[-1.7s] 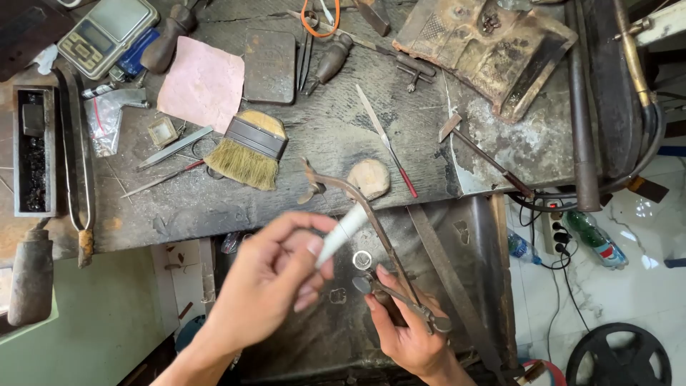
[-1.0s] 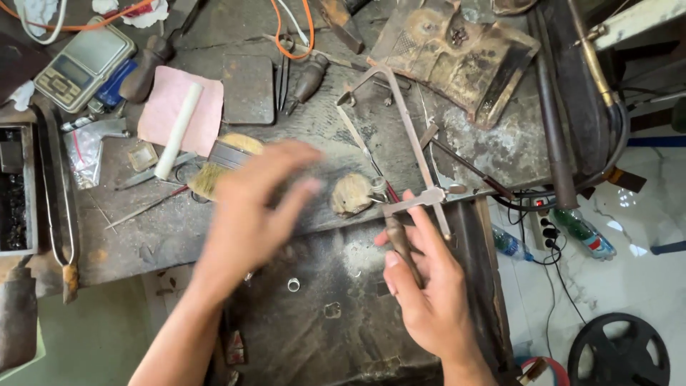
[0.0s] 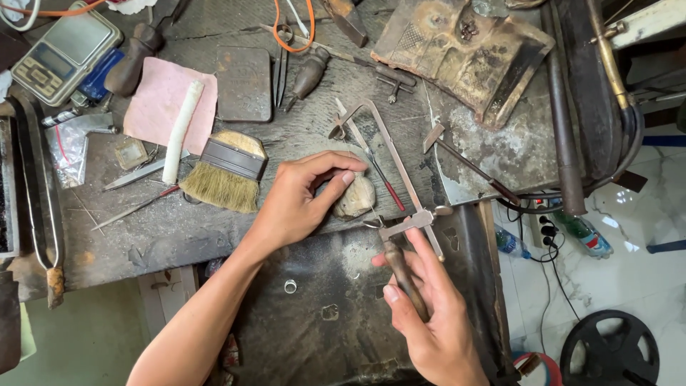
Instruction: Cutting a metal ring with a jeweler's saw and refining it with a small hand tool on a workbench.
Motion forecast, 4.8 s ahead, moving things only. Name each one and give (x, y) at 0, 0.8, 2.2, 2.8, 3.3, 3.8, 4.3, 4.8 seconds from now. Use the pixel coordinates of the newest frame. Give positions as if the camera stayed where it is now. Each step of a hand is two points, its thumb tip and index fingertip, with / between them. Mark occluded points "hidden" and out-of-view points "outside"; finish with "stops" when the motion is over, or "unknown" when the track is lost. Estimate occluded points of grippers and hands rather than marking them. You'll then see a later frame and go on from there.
jeweler's saw: (405, 191) (391, 210) (400, 190) (377, 202) (370, 207) (386, 227) (383, 203) (381, 221)
left hand: (352, 174)/(364, 168) (350, 178)/(346, 176) (349, 179)/(333, 185) stops
right hand: (393, 289)/(409, 230) (383, 282)/(394, 246) (390, 265)/(392, 234) (383, 264)/(385, 236) (379, 269)/(382, 247) (394, 291)/(402, 267) (387, 268)/(391, 244) (385, 284)/(387, 262)

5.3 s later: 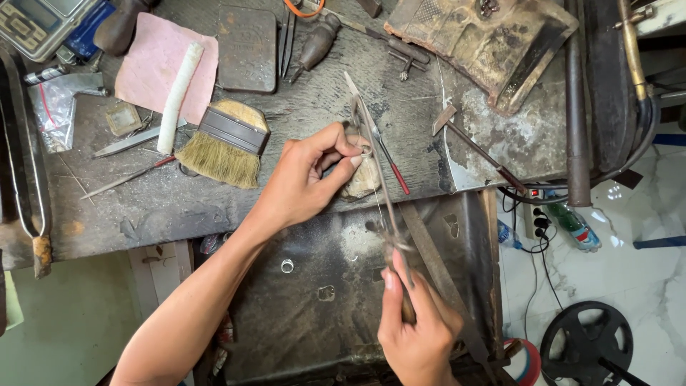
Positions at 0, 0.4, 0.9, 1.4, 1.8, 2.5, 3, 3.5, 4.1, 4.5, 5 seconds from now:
jeweler's saw: (390, 209) (391, 193) (400, 215) (395, 191) (398, 206) (399, 212) (389, 210) (391, 203) (398, 197) stops
right hand: (391, 277)/(397, 255) (387, 262)/(396, 236) (396, 282)/(404, 258) (389, 261)/(398, 234) (393, 278)/(403, 253) (395, 281)/(403, 258) (389, 277)/(394, 253) (391, 270)/(398, 246) (393, 268)/(400, 243) (394, 273)/(401, 248) (393, 267)/(399, 241)

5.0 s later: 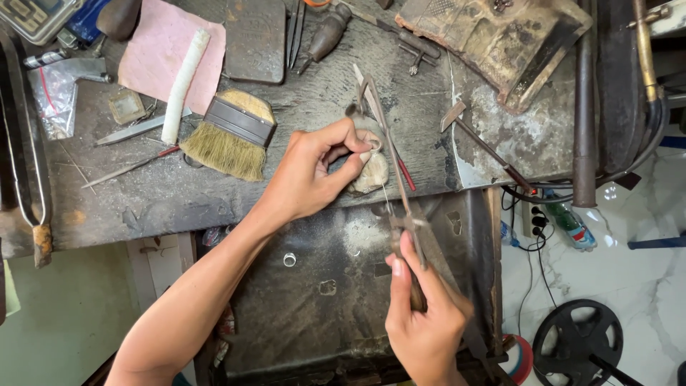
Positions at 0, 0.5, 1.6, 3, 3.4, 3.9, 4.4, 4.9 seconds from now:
jeweler's saw: (404, 196) (410, 204) (404, 193) (406, 201) (405, 196) (408, 199) (409, 183) (430, 174)
left hand: (357, 156)/(349, 160) (358, 155)/(352, 160) (360, 156)/(350, 161) (361, 156)/(347, 160) (359, 156)/(351, 159) (359, 155)/(347, 160) (362, 152)/(357, 157) (372, 148)/(378, 143)
right hand: (398, 265)/(406, 239) (405, 277)/(414, 251) (400, 265)/(407, 239) (404, 275)/(412, 249) (403, 270)/(410, 243) (409, 273)/(416, 246) (409, 261)/(415, 233) (419, 261)/(423, 225)

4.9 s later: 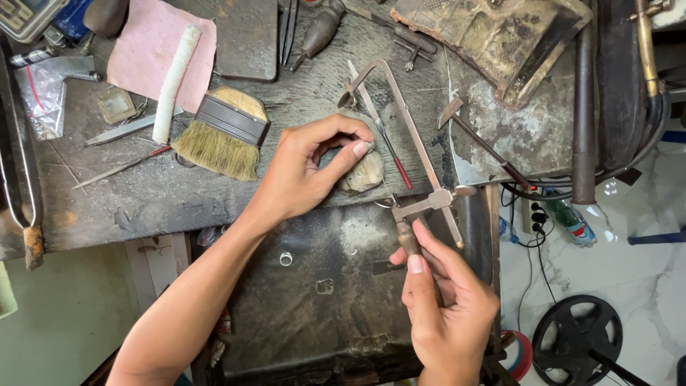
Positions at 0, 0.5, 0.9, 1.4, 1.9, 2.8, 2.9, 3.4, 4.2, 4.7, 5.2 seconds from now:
jeweler's saw: (427, 172) (426, 168) (425, 164) (423, 164) (422, 164) (389, 180) (389, 181) (389, 181) (409, 197) (407, 197) (409, 186)
left hand: (366, 146)/(373, 141) (363, 150)/(380, 130) (359, 144)/(380, 129) (357, 146)/(380, 126) (365, 148)/(368, 138) (366, 146)/(363, 147) (366, 146)/(363, 150) (364, 147)/(361, 150) (366, 146)/(356, 155) stops
right hand: (415, 260)/(420, 224) (409, 259)/(415, 219) (409, 258)/(415, 218) (401, 260)/(412, 220) (402, 261)/(413, 221) (398, 259)/(401, 229) (398, 259)/(402, 228) (395, 259)/(399, 232) (399, 277)/(405, 251) (400, 278)/(408, 249) (395, 268)/(402, 237)

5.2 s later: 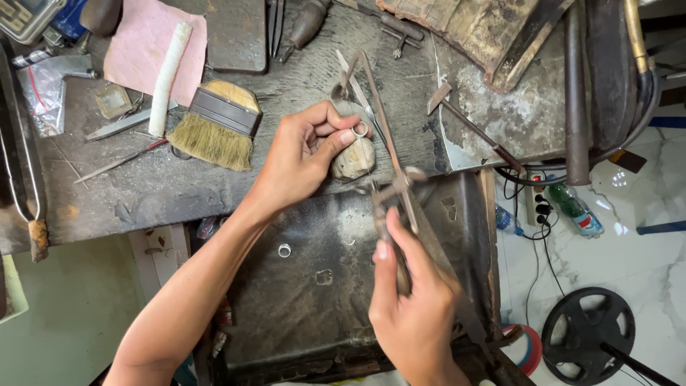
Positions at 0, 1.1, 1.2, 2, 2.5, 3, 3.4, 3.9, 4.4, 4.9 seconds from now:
jeweler's saw: (396, 166) (394, 173) (387, 148) (396, 170) (387, 154) (391, 161) (386, 148) (396, 170) (391, 153) (393, 159)
right hand: (384, 247)/(390, 217) (389, 252)/(397, 220) (384, 232)/(390, 198) (392, 256)/(397, 224) (383, 236)/(390, 203) (390, 240)/(395, 210) (384, 228)/(391, 197) (396, 253)/(400, 224) (384, 237)/(392, 203) (390, 243)/(394, 215)

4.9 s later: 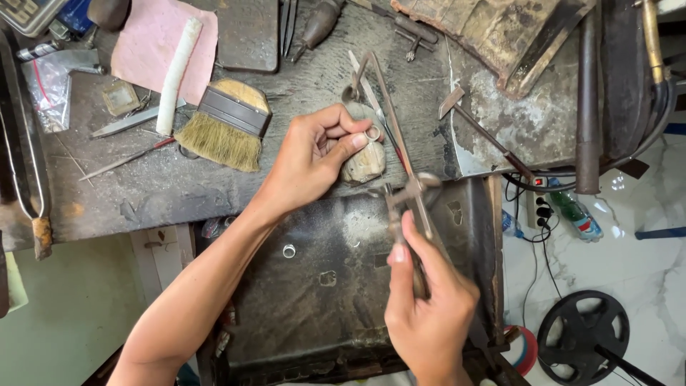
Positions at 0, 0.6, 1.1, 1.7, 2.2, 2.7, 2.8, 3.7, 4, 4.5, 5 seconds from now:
jeweler's saw: (406, 165) (407, 171) (402, 161) (404, 163) (406, 160) (423, 148) (422, 147) (407, 146) (402, 150) (407, 159) (415, 174)
left hand: (366, 137)/(357, 145) (365, 137)/(354, 146) (365, 138)/(351, 146) (365, 138)/(352, 148) (365, 137)/(352, 147) (369, 130)/(383, 120) (366, 130)/(383, 125) (366, 137)/(380, 131) stops
right hand: (402, 250)/(406, 221) (403, 254)/(407, 226) (396, 244)/(402, 214) (404, 246)/(408, 216) (409, 242)/(413, 216) (407, 229)/(410, 193) (406, 230)/(407, 194) (401, 226)/(407, 195) (398, 227)/(406, 197) (403, 235)/(410, 206) (416, 259)/(421, 226)

